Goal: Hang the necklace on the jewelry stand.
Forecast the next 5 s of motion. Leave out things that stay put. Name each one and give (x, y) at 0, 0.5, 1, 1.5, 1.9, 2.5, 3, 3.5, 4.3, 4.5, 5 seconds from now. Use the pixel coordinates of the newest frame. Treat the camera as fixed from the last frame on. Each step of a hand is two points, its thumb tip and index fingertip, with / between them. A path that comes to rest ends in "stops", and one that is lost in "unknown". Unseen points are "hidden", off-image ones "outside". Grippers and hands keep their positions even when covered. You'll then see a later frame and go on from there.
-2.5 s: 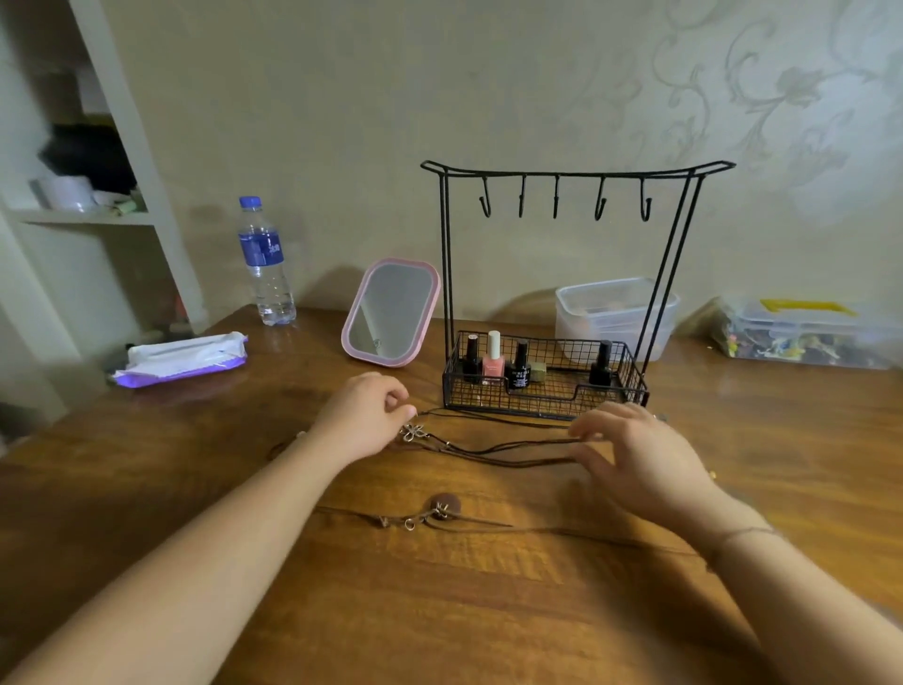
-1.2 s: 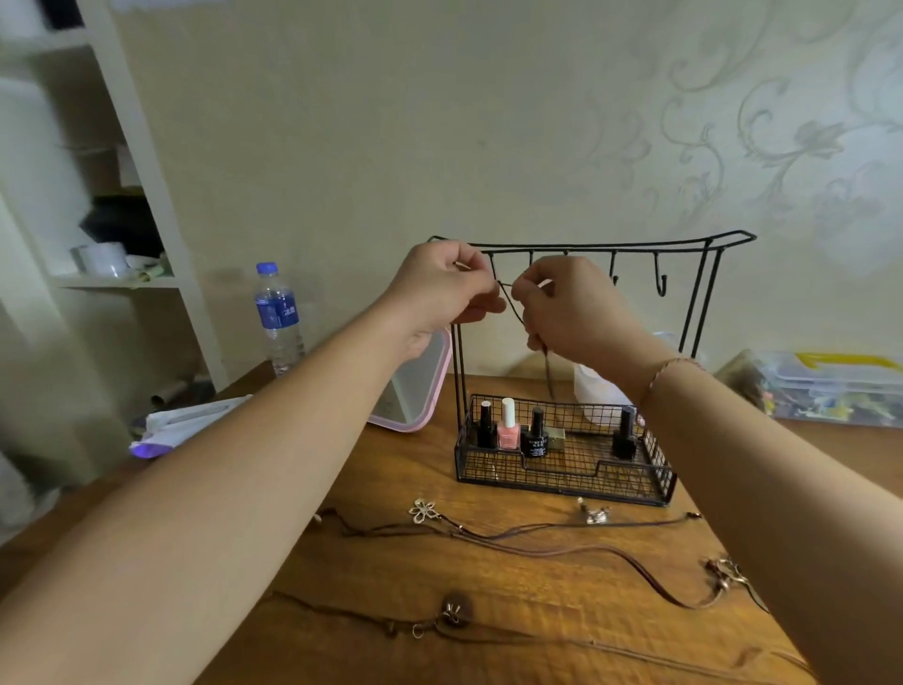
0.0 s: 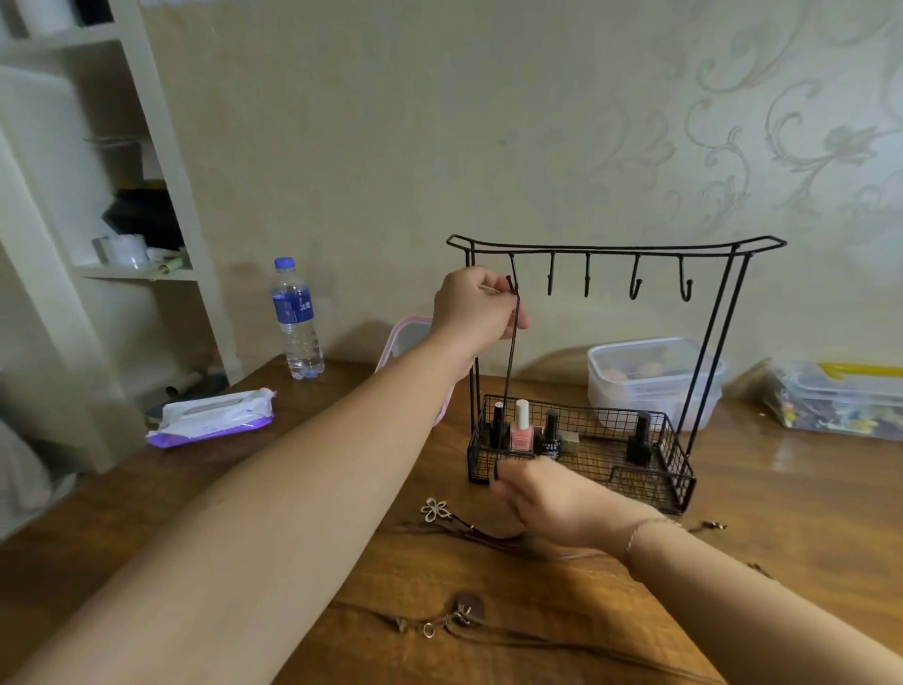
black cord necklace with small silver charm: (508, 379) (524, 353) (521, 370) (519, 362) stops
black cord necklace with silver flower pendant: (501, 537) (501, 537) (501, 537) (501, 537) (487, 563) (590, 525) (616, 500) (546, 349) (551, 394) (554, 390) (548, 358)
left hand: (501, 303)/(510, 293) (507, 309)/(514, 294) (495, 357)/(503, 341) (402, 511)/(413, 491) (419, 511)/(444, 492) (506, 451)/(512, 470) (561, 430)/(558, 439) (448, 393)/(449, 400) (556, 510)/(552, 526) (564, 506)/(569, 509) (537, 440)/(528, 410)
right hand: (492, 488)/(510, 507) (492, 397)/(492, 405) (510, 460)/(518, 424) (503, 548)/(504, 530) (488, 531)/(490, 519) (557, 472)/(550, 485) (593, 451)/(596, 489) (637, 302)/(616, 314) (540, 436)/(588, 485) (542, 465)/(547, 503) (566, 360)/(546, 382)

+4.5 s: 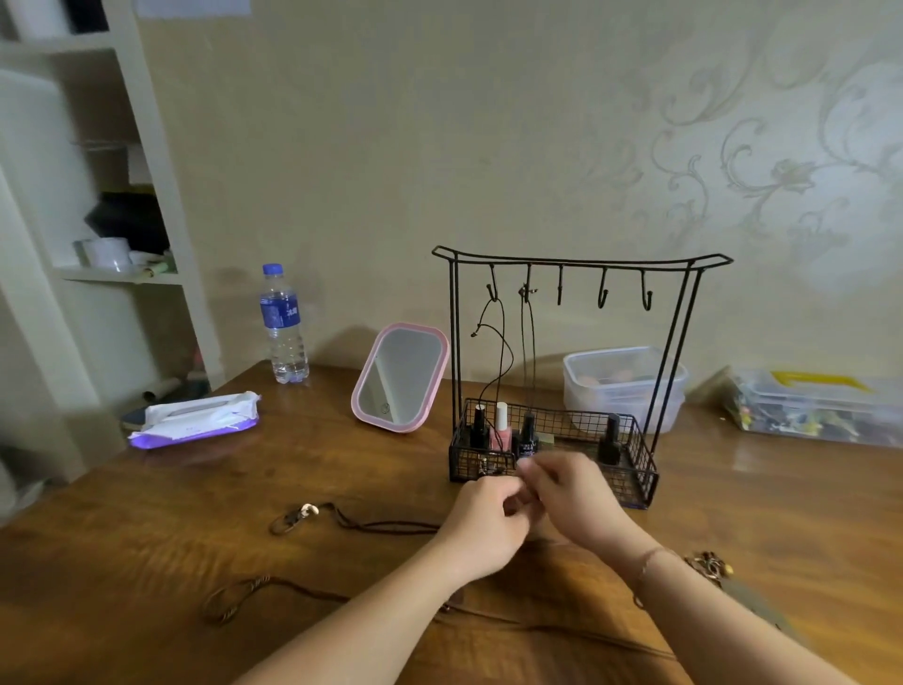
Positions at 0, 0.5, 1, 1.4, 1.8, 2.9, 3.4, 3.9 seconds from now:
black cord necklace with silver flower pendant: (529, 388) (525, 361) (510, 369) stops
brown cord necklace with leaf pendant: (416, 528) (416, 528) (416, 528) (496, 540) (528, 530) (632, 419) (602, 374) (618, 363)
left hand: (538, 499)/(543, 502) (514, 438)/(506, 410) (492, 470)/(482, 429) (446, 528)/(456, 511) (522, 516)/(520, 533) (592, 306)/(585, 317) (601, 373)/(613, 390) (583, 345)/(595, 371)
right hand: (518, 461)/(522, 496) (541, 364)/(523, 384) (489, 446)/(488, 446) (514, 545)/(505, 525) (535, 518)/(527, 529) (611, 319)/(598, 335) (557, 428)/(554, 442) (611, 350)/(604, 372)

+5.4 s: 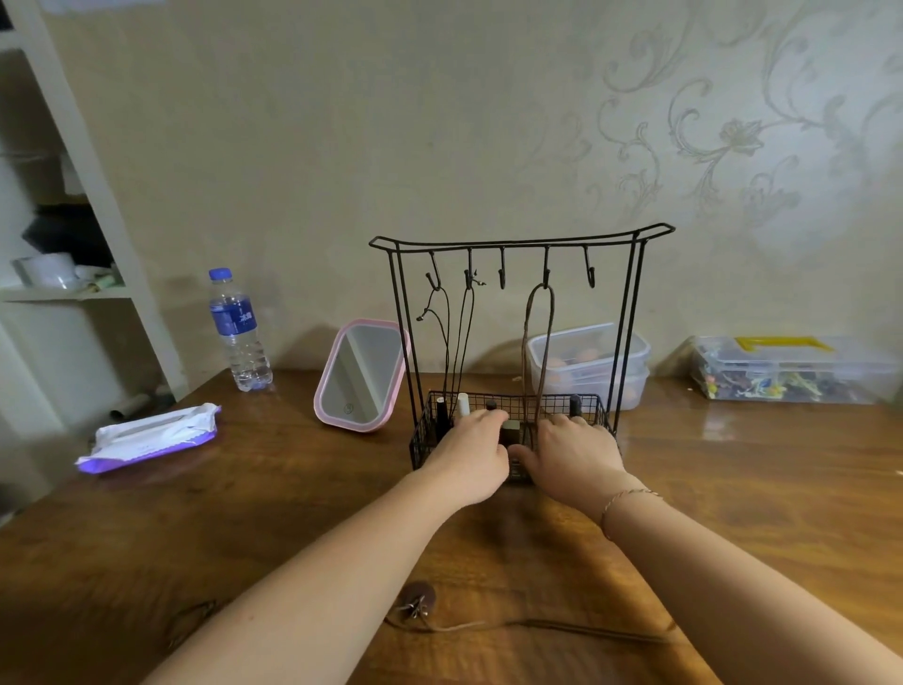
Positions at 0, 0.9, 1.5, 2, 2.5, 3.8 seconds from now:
brown cord necklace with round pendants: (522, 623) (536, 580) (596, 343) (592, 297) (578, 353) (562, 344)
left hand: (500, 438)/(509, 401) (534, 561)/(548, 564) (579, 328)/(580, 328) (571, 270)/(574, 279) (599, 328)/(609, 351) (566, 345)/(578, 367)
right hand: (511, 442)/(541, 435) (543, 590)/(528, 580) (643, 365)/(638, 407) (642, 301)/(624, 322) (576, 388)/(558, 393) (567, 379)/(549, 385)

